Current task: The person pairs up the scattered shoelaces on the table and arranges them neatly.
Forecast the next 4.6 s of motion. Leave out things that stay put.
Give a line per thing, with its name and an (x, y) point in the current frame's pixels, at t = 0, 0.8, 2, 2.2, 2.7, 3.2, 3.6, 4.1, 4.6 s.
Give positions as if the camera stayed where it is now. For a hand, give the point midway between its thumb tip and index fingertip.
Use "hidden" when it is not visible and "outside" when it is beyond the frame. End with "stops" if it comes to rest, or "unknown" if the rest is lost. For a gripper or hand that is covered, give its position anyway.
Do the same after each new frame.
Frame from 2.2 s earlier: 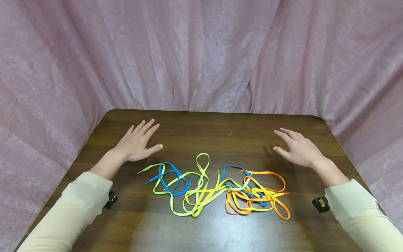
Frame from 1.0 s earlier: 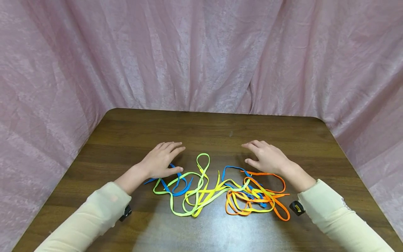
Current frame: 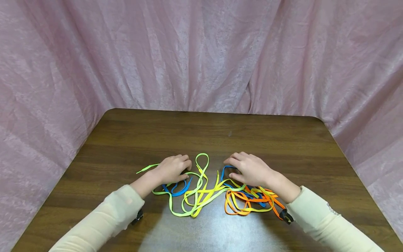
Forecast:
neon green shoelace: (196, 197) (196, 198) (189, 200) (188, 200) (186, 198) (186, 185) (180, 170) (185, 154) (193, 152)
left hand: (186, 174) (182, 159) (153, 150) (150, 150) (143, 148) (138, 148) (132, 148) stops
right hand: (225, 169) (215, 179) (198, 182) (197, 180) (196, 178) (203, 167) (211, 163) (225, 158) (242, 154)

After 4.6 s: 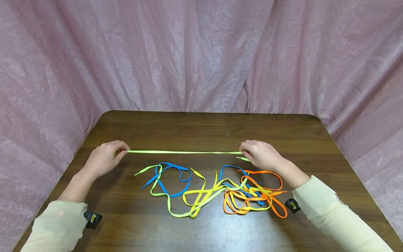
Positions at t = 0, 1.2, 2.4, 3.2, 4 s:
neon green shoelace: (190, 153) (205, 150) (216, 145) (213, 135) (215, 130)
left hand: (127, 152) (130, 149) (133, 144) (133, 134) (137, 127)
right hand: (239, 153) (276, 150) (295, 146) (290, 135) (288, 130)

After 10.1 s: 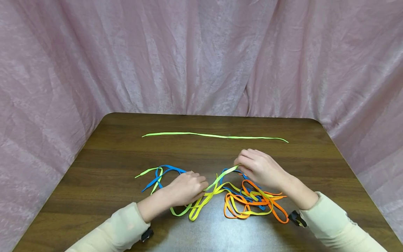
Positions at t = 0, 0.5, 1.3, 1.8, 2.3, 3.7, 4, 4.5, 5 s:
neon green shoelace: (188, 207) (199, 180) (204, 167) (211, 164) (214, 162) (215, 161) (214, 161) (214, 161) (213, 158)
left hand: (201, 191) (192, 184) (175, 172) (167, 169) (158, 167) (134, 162) (129, 161) (125, 160) (124, 156)
right hand: (234, 166) (243, 164) (260, 161) (269, 159) (277, 158) (294, 159) (296, 160) stops

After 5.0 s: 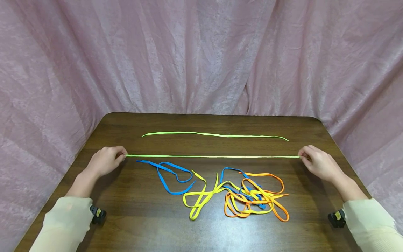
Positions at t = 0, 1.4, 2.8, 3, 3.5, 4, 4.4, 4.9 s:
neon green shoelace: (213, 157) (213, 135) stops
left hand: (124, 155) (131, 133) (139, 133) (140, 134) (141, 136) (139, 134) (141, 134) (146, 140)
right hand: (298, 157) (292, 137) (287, 137) (287, 138) (285, 140) (285, 140) (284, 138) (273, 137)

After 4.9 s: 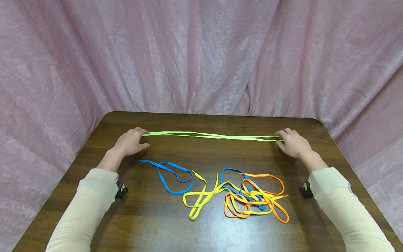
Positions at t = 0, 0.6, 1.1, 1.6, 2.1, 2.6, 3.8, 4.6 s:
blue shoelace: (164, 167) (164, 167) (164, 167) (165, 168) (166, 167) (165, 168) (164, 163) (172, 163)
left hand: (147, 139) (149, 150) (149, 163) (146, 167) (144, 162) (137, 161) (129, 159) (126, 157)
right hand: (274, 138) (252, 144) (232, 153) (212, 163) (202, 173) (192, 181) (186, 178) (212, 149)

